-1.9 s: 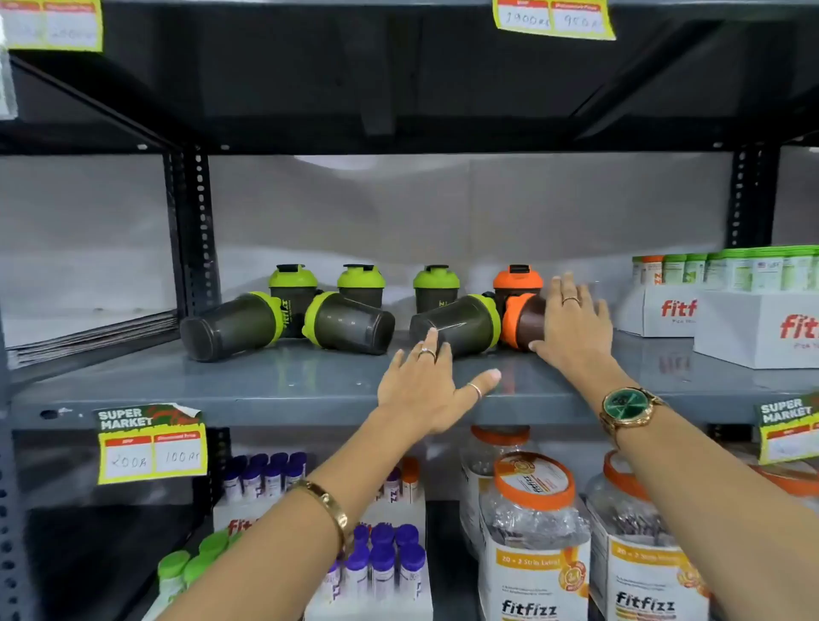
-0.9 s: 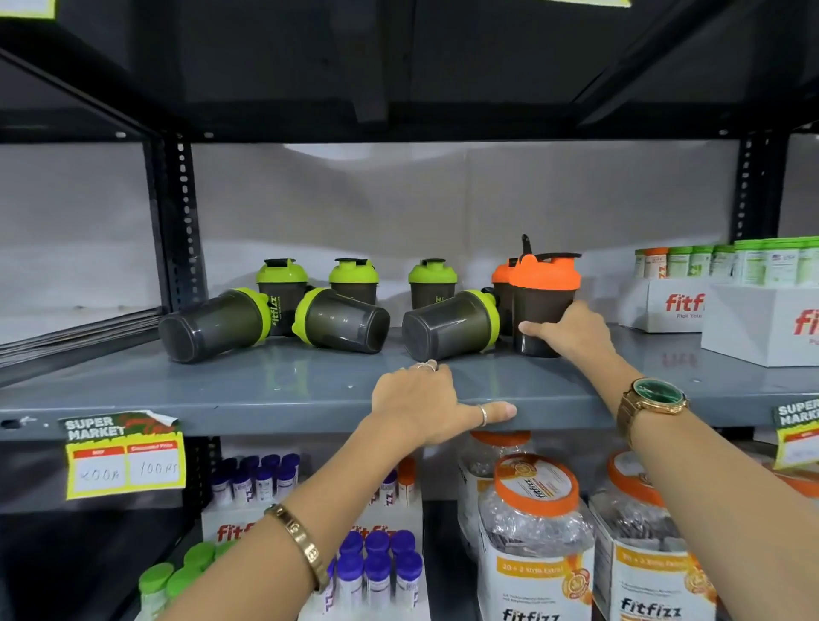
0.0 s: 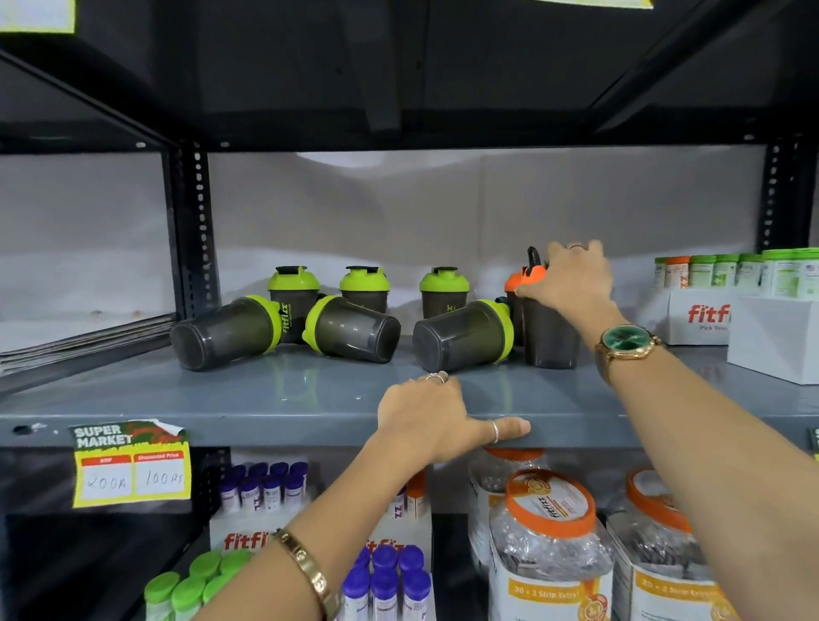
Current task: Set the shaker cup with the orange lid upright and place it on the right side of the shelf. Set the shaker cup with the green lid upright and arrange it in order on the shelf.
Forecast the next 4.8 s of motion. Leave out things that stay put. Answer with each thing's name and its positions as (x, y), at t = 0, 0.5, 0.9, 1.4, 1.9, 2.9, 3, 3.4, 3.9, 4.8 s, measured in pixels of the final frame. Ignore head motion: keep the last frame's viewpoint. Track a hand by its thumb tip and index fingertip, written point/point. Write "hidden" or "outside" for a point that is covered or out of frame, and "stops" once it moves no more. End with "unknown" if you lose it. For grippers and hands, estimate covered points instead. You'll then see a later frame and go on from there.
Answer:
shaker cup with green lid: (463, 337) (463, 337) (463, 337) (463, 337) (460, 338) (454, 319) stops
left hand: (522, 426)/(451, 398) (524, 425)/(454, 399) (523, 426)/(455, 399) (523, 425)/(455, 399) (488, 427)/(425, 393) (442, 411)/(384, 416) stops
right hand: (521, 280)/(553, 262) (542, 269)/(582, 239) (530, 306)/(566, 278) (533, 303)/(582, 262) (486, 288)/(515, 300) (442, 337)/(473, 261) (441, 337)/(473, 262) (423, 275)/(462, 250) (461, 292)/(462, 270) (448, 282)/(452, 263)

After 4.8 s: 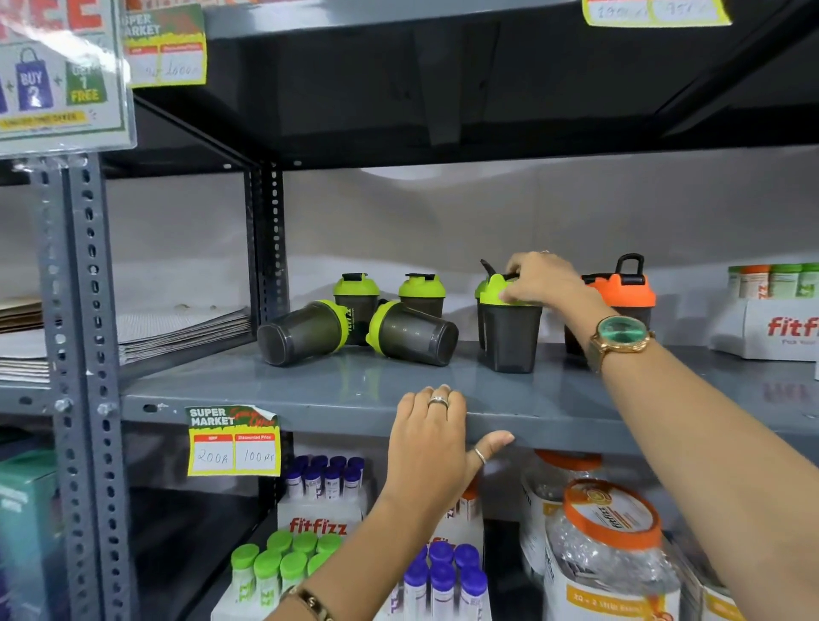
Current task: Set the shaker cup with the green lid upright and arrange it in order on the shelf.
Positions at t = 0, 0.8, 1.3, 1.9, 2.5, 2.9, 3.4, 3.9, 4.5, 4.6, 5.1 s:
shaker cup with green lid: (413, 334) (413, 334) (413, 334) (413, 334) (401, 331) (403, 314) (415, 320) (412, 321) (409, 319) (410, 319) (400, 312)
left hand: (504, 410)/(449, 414) (505, 411)/(449, 415) (507, 412)/(449, 416) (407, 409)/(356, 398) (397, 405)/(348, 398) (398, 407)/(350, 397) (396, 408)/(351, 398) (397, 408)/(352, 396) (397, 409)/(354, 394) (398, 410)/(353, 396) (348, 405)/(313, 404)
right hand: (508, 290)/(511, 272) (500, 307)/(520, 270) (509, 314)/(520, 273) (453, 297)/(446, 285) (417, 347)/(422, 316) (391, 331)/(420, 327) (388, 323)/(466, 286) (383, 292)/(426, 263) (407, 300)/(422, 272) (408, 299)/(422, 273) (396, 275)/(394, 270)

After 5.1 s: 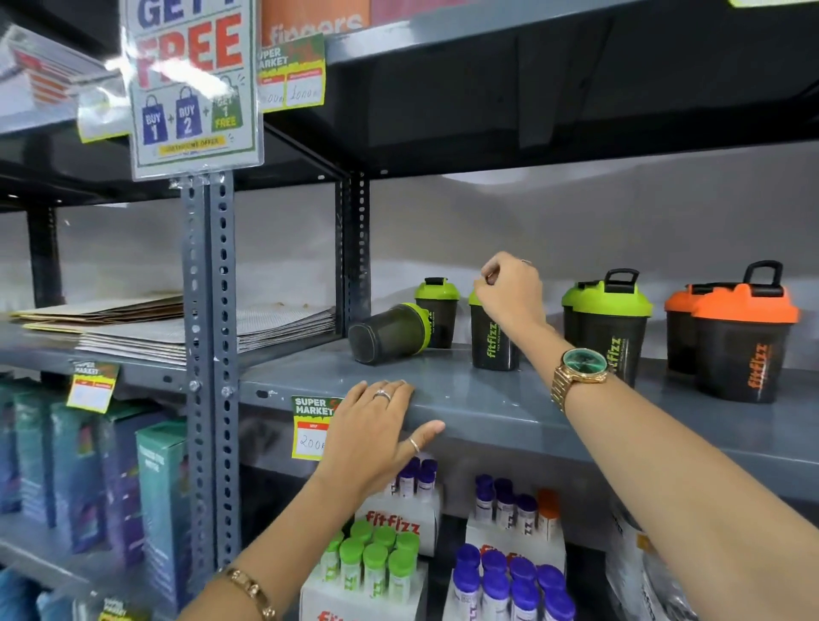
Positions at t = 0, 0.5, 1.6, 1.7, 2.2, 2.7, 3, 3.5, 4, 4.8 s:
shaker cup with green lid: (390, 334) (392, 335) (411, 319) (410, 320) (409, 323) (405, 319) (403, 318) (410, 319) (408, 318) (401, 318)
left hand: (441, 407)/(403, 403) (389, 404)/(358, 395) stops
right hand: (486, 280)/(483, 275) (397, 299)/(418, 319) (402, 333)/(429, 283) (392, 305)/(431, 265) (384, 284)/(410, 263) (411, 295)/(419, 274) (381, 272)/(424, 246) (388, 299)/(420, 279) (380, 289)/(423, 255) (425, 259)/(437, 246)

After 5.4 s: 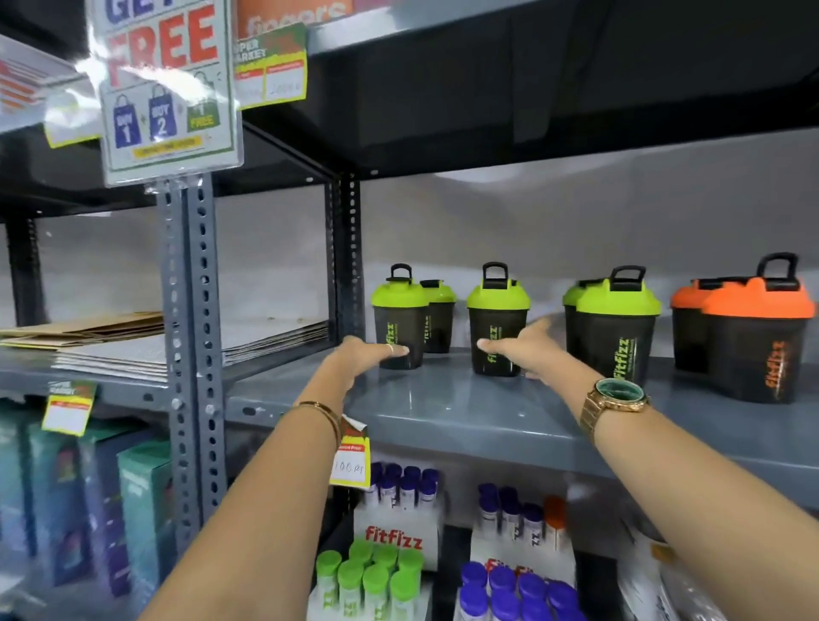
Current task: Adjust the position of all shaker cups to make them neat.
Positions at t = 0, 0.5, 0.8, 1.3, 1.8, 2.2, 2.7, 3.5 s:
shaker cup with orange lid: (755, 341) (755, 341) (755, 341) (755, 341) (755, 341) (755, 341) (746, 336) (738, 335)
left hand: (409, 345)/(356, 340) (425, 349)/(381, 340) (427, 351)/(391, 345) (434, 350)/(372, 323) (444, 343)/(411, 286) (509, 356)/(498, 291) (647, 375)/(631, 281) (641, 374)/(606, 282)
right hand: (475, 344)/(546, 322) (482, 349)/(521, 336) (488, 350)/(526, 343) (488, 373)/(530, 349) (541, 380)/(558, 339) (682, 367)/(701, 313) (717, 371)/(792, 283) (713, 367)/(781, 282)

